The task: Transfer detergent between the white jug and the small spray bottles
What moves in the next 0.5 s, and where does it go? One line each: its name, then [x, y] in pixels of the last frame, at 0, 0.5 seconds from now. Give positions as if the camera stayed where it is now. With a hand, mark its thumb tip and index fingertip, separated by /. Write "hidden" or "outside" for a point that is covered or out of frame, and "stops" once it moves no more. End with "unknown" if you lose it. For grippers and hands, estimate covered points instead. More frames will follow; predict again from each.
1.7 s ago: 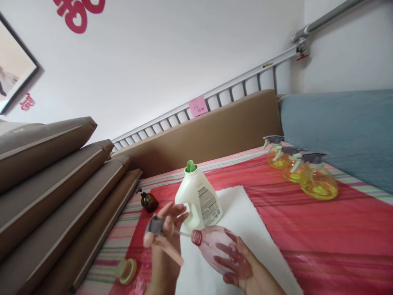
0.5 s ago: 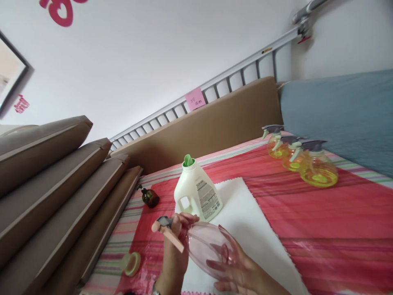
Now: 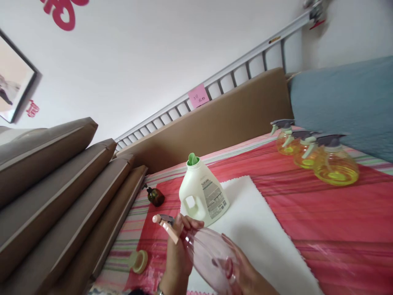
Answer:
right hand: [230, 256]/[218, 241] [226, 273]/[224, 238]

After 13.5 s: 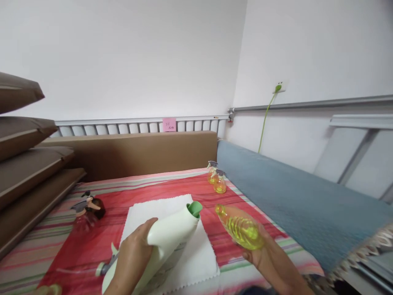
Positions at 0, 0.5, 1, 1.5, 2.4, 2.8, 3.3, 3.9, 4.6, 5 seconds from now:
white detergent jug: [161, 247] [160, 247] [163, 248] [162, 248] [161, 250] [161, 249] [159, 253] [156, 252] [158, 186] [161, 192]
yellow ribbed bottle: [241, 229] [230, 213] [231, 206] [229, 202] [206, 198] [205, 199] [208, 194] [226, 197] [219, 204] [211, 210]
left hand: [144, 241]/[156, 220] [144, 244]/[159, 221] [148, 242]/[163, 220] [148, 243]/[163, 220] [147, 245]/[161, 222] [146, 246]/[162, 223] [144, 248]/[160, 224] [137, 249]/[149, 226] [146, 187]/[142, 181] [150, 193]/[148, 186]
right hand: [253, 224]/[244, 222] [240, 207]/[234, 200] [236, 196]/[234, 194] [231, 190]/[233, 186] [207, 211]/[195, 182] [207, 212]/[194, 183] [209, 204]/[202, 175] [236, 190]/[230, 182] [228, 203]/[220, 200] [219, 206]/[210, 205]

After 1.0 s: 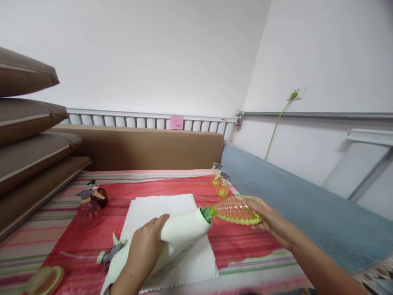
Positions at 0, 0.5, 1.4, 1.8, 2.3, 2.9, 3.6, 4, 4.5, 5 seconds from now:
white detergent jug: [166, 244] [166, 244] [164, 245] [164, 245] [162, 248] [159, 246] [162, 182] [164, 188] stops
yellow ribbed bottle: [238, 211] [237, 206] [217, 200] [215, 201] [219, 195] [234, 201] [223, 206] [214, 212] [204, 224] [196, 233]
left hand: [151, 236]/[167, 216] [151, 237]/[167, 216] [150, 239]/[166, 218] [150, 240]/[166, 219] [148, 242]/[165, 220] [141, 242]/[154, 220] [151, 182]/[147, 175] [154, 188]/[152, 181] [114, 224]/[112, 226] [103, 263]/[114, 255]
right hand: [245, 201]/[242, 198] [241, 194]/[241, 191] [217, 213]/[206, 182] [217, 214]/[205, 183] [220, 206]/[213, 176] [246, 195]/[239, 186] [232, 206]/[224, 203] [222, 209]/[213, 207] [213, 216]/[201, 216] [204, 223]/[195, 226]

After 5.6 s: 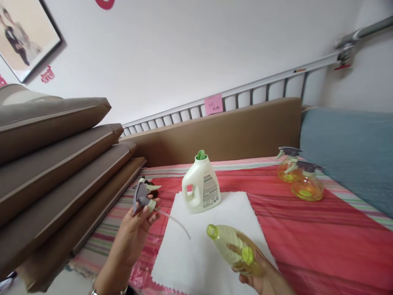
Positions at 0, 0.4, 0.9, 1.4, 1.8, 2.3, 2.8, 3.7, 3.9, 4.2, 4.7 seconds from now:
yellow ribbed bottle: [236, 249] [230, 252] [222, 252] [224, 243] [225, 244] [226, 246] [227, 246] [222, 251] [223, 247] [222, 251] [220, 252]
green and gray spray head: [143, 196] [142, 192] [184, 210] [189, 213] [186, 213] stops
left hand: [148, 203]/[149, 196] [147, 203]/[148, 201] [187, 223]/[190, 209] [195, 222]/[193, 209] [192, 223]/[191, 213] [192, 223]/[191, 216] [193, 224]/[191, 216] [193, 224]/[191, 218] [194, 224]/[192, 216] [193, 221]/[190, 214] [192, 221]/[190, 214]
right hand: [252, 245]/[239, 234] [246, 247]/[235, 237] [242, 255]/[231, 238] [241, 252]/[236, 235] [242, 256]/[240, 231] [243, 260]/[241, 235] [244, 263]/[244, 235] [249, 245]/[228, 244] [244, 258]/[239, 232] [249, 246]/[225, 246] [248, 252]/[227, 241]

